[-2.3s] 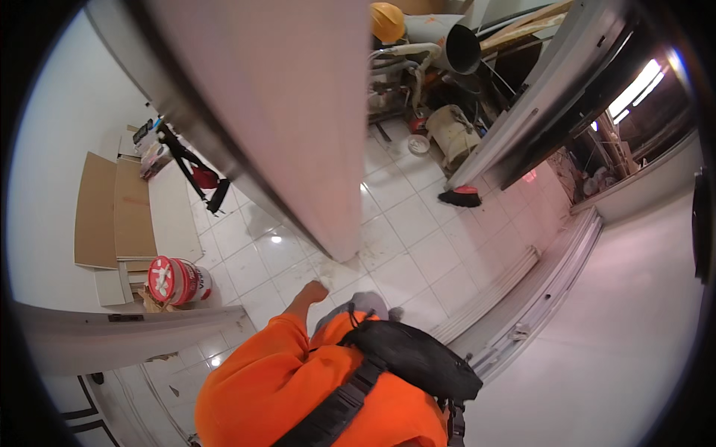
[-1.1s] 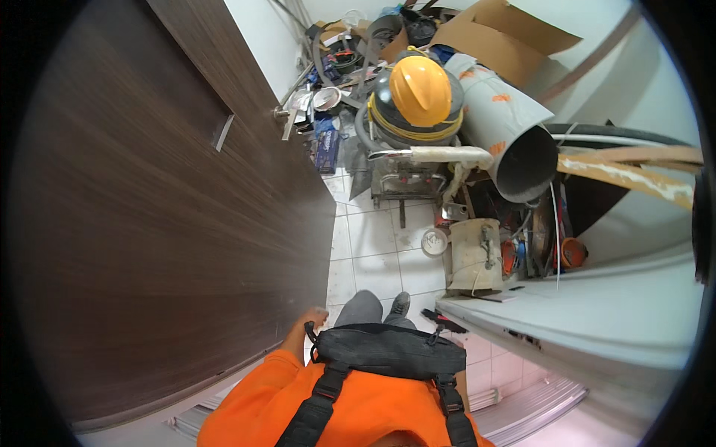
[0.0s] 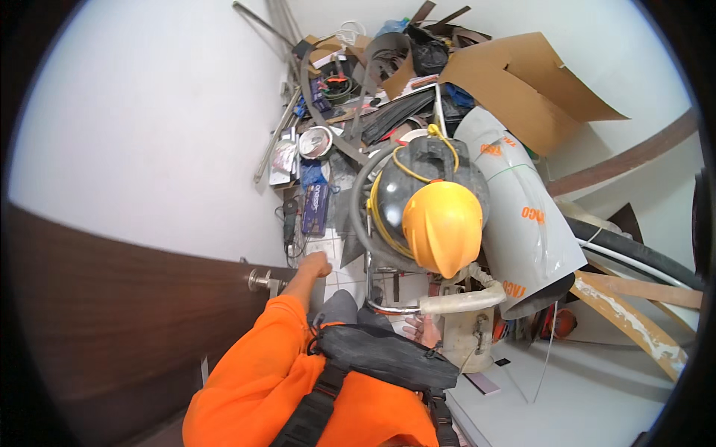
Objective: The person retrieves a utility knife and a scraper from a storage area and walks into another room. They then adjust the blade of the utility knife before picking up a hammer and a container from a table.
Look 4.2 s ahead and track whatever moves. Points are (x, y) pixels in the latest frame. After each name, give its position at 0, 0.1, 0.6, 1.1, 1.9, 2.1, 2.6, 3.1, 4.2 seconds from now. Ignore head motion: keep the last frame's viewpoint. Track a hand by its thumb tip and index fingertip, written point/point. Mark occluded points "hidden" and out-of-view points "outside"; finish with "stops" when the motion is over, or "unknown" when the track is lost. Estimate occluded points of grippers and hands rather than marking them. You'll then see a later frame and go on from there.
left hand: (324, 267)/(321, 263) (320, 266)/(317, 262) (316, 285)/(308, 285) (334, 224)/(331, 224) (403, 252)/(393, 259) (423, 276)/(408, 278) (428, 286)/(409, 278) (429, 294)/(405, 292) (427, 311)/(431, 293)
right hand: (431, 314)/(416, 316) (429, 314)/(416, 316) (427, 314)/(416, 317) (420, 313)/(415, 315) (388, 403)/(387, 401) (361, 423)/(357, 420) (392, 410)/(388, 406) (403, 414)/(397, 411) (502, 302)/(501, 301)

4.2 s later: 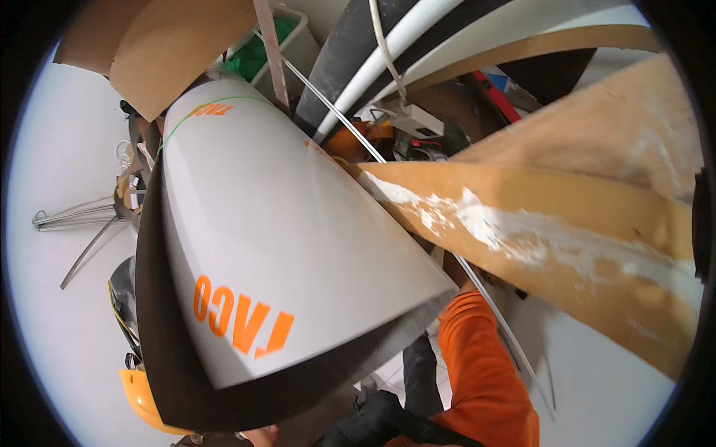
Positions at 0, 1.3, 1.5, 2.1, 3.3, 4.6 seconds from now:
paint-stained grey-green bucket: hidden (445, 393) (400, 430) outside outside outside
red and black utility knife: hidden (439, 374) (439, 374) (365, 389) (303, 410) (313, 415)
left hand: (267, 415)/(253, 402) (278, 413)/(251, 396) outside (343, 435)/(342, 422) outside/(318, 444) outside/(323, 443)
right hand: (445, 228)/(445, 226) (437, 424)/(440, 414) outside outside outside outside

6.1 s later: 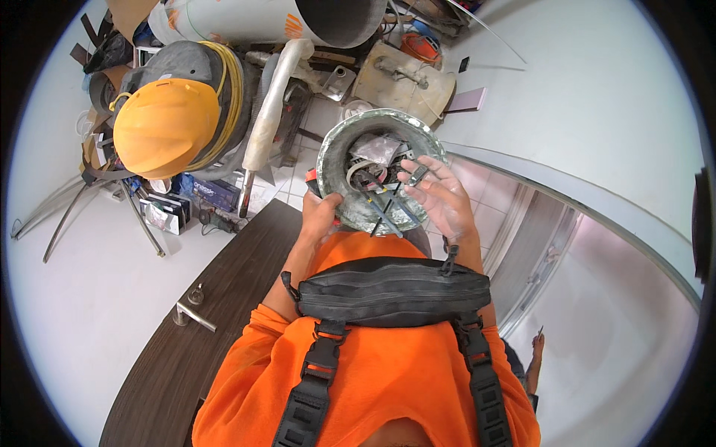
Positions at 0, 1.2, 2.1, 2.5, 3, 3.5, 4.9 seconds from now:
paint-stained grey-green bucket: (380, 171) (388, 171) (387, 168) (399, 151) (421, 68) hidden hidden
red and black utility knife: (314, 186) (317, 179) (318, 175) (333, 151) (314, 196) (351, 219) (350, 168)
left hand: (340, 197)/(339, 183) (342, 192)/(340, 177) (342, 188)/(342, 179) (353, 152)/(352, 157) (331, 193)/(327, 204) (361, 191)/(358, 205) (336, 158)/(355, 179)
right hand: (426, 180)/(419, 159) (406, 176)/(399, 160) (440, 181)/(451, 175) (421, 185)/(418, 189) (428, 89)/(428, 96) (390, 33)/(393, 40) (432, 128)/(432, 133)

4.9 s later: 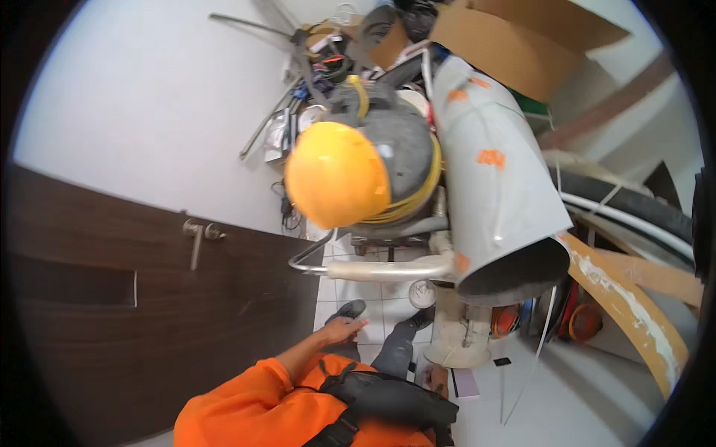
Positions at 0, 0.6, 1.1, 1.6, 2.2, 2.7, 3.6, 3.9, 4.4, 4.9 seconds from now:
red and black utility knife: (357, 332) (342, 347) (313, 399) outside outside outside outside (190, 444) (164, 415) (153, 402)
left hand: (359, 320)/(351, 336) (327, 357)/(348, 348) (297, 398)/(321, 394) outside outside outside outside outside (164, 416)/(167, 413) (151, 404)/(154, 402)
right hand: (432, 361)/(429, 362) (381, 377)/(381, 372) (317, 410)/(310, 406) outside outside outside outside (185, 443)/(188, 441) (160, 414)/(166, 415) (149, 398)/(152, 397)

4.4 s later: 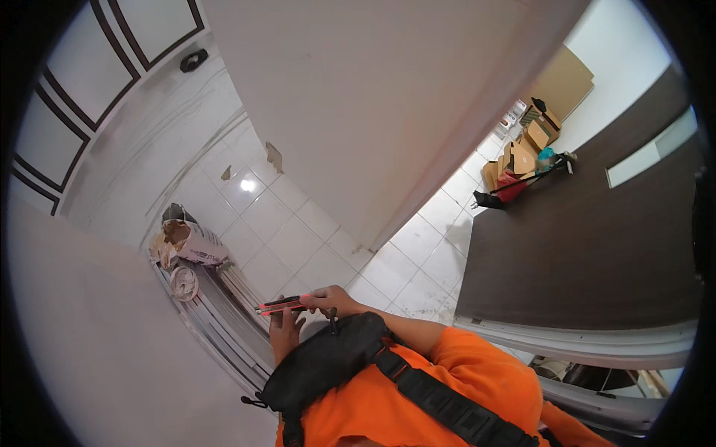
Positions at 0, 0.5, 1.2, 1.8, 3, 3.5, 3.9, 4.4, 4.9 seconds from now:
red and black utility knife: (285, 305) (226, 237) (182, 150) (146, 120) (81, 162) (78, 189) (76, 210) (90, 199) (123, 160)
left hand: (284, 308)/(285, 299) (226, 240)/(235, 243) (175, 141)/(182, 155) (137, 118)/(144, 125) (77, 157)/(83, 157) (73, 183)/(79, 183) (72, 207)/(78, 204) (88, 204)/(89, 204) (121, 169)/(123, 169)
right hand: (302, 301)/(307, 311) (229, 223)/(233, 226) (190, 140)/(195, 145) (152, 116)/(156, 117) (79, 164)/(80, 161) (76, 194)/(77, 192) (74, 216)/(75, 215) (84, 216)/(90, 222) (118, 167)/(120, 170)

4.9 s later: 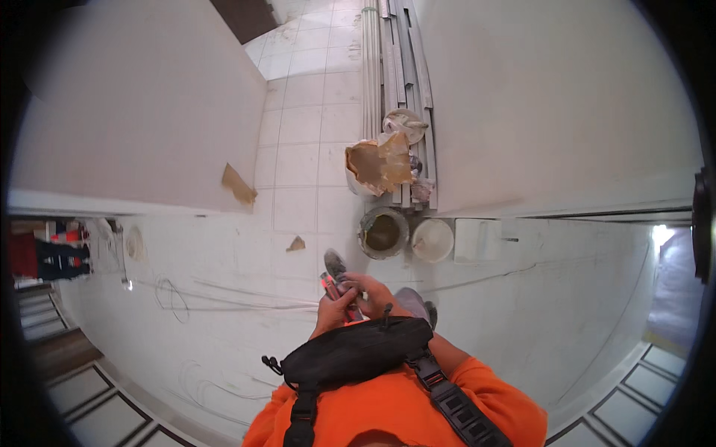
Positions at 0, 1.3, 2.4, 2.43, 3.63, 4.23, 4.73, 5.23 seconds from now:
red and black utility knife: (337, 295) (244, 251) (266, 179) (269, 175) (517, 397) (588, 391) (607, 367) (636, 338)
plaster-covered scraper: hidden (400, 130) (396, 210) (395, 220) (496, 420) (573, 407) (585, 387) hidden
left hand: (353, 288)/(352, 290) (258, 251)/(256, 257) (270, 187)/(271, 187) (274, 183)/(276, 182) (512, 409)/(506, 405) (584, 400)/(581, 398) (605, 373)/(602, 373) (635, 343)/(632, 342)
right hand: (355, 296)/(349, 274) (413, 137)/(413, 136) (388, 221)/(379, 217) (386, 230)/(377, 226) (492, 427)/(485, 424) (570, 412)/(566, 410) (587, 389)/(582, 389) (573, 399)/(569, 398)

